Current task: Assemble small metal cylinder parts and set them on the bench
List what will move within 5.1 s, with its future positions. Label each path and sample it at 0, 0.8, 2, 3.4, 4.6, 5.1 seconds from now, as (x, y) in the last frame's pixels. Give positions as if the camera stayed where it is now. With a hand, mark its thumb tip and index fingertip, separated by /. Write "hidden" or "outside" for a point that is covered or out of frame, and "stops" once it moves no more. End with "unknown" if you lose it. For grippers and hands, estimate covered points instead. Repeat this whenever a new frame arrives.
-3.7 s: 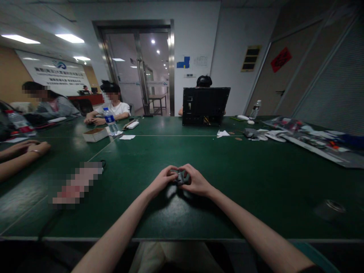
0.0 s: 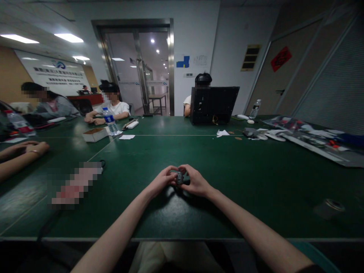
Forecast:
left hand: (179, 175)/(180, 171) (182, 179)/(181, 177) (182, 178)/(183, 177) (182, 178)/(181, 179) (182, 179)/(181, 179) (183, 180)/(184, 180)

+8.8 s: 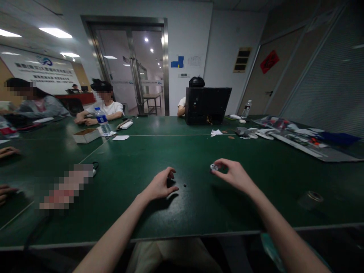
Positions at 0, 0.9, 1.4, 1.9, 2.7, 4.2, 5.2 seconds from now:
small metal cylinder: (214, 168) (256, 175) (280, 180) stops
tiny black piece: (185, 185) (185, 185) (185, 185) (180, 187) (177, 179) (177, 180) hidden

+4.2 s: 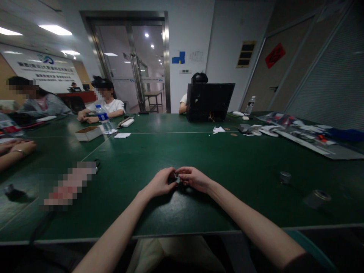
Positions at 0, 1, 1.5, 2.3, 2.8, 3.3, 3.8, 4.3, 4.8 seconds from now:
larger metal cylinder: (317, 199) (317, 199) (317, 199) (317, 199) (259, 180) (183, 183) (179, 179) stops
left hand: (177, 183)/(176, 178) (179, 184)/(178, 177) (178, 184)/(178, 177) (178, 184)/(177, 179) (178, 184)/(177, 178) (174, 178)/(176, 179) (174, 173)/(175, 176) stops
right hand: (179, 177)/(176, 173) (270, 158)/(266, 156) (288, 169)/(283, 169) (297, 177)/(302, 176) (270, 183)/(264, 176) (188, 187)/(178, 176) (180, 186)/(174, 174) stops

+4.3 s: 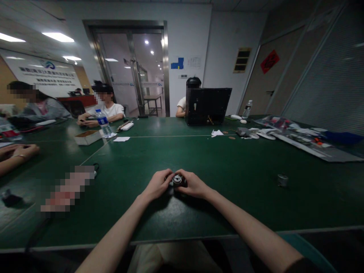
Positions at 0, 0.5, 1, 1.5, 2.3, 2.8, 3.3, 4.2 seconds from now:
left hand: (175, 175)/(174, 180) (176, 176)/(174, 182) (176, 176)/(174, 181) (175, 176)/(173, 183) (175, 176)/(172, 183) (175, 176)/(173, 183) (177, 185)/(174, 183) (176, 187)/(176, 182)
right hand: (177, 190)/(174, 177) (176, 190)/(175, 178) (178, 186)/(176, 175) (179, 179)/(177, 178) stops

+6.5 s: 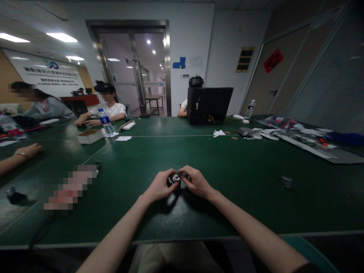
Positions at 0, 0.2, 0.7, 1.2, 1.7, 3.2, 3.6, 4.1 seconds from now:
right hand: (182, 178)/(177, 175) (185, 181)/(176, 175) (180, 193)/(175, 172) (178, 190)/(177, 173) (180, 189)/(176, 171) stops

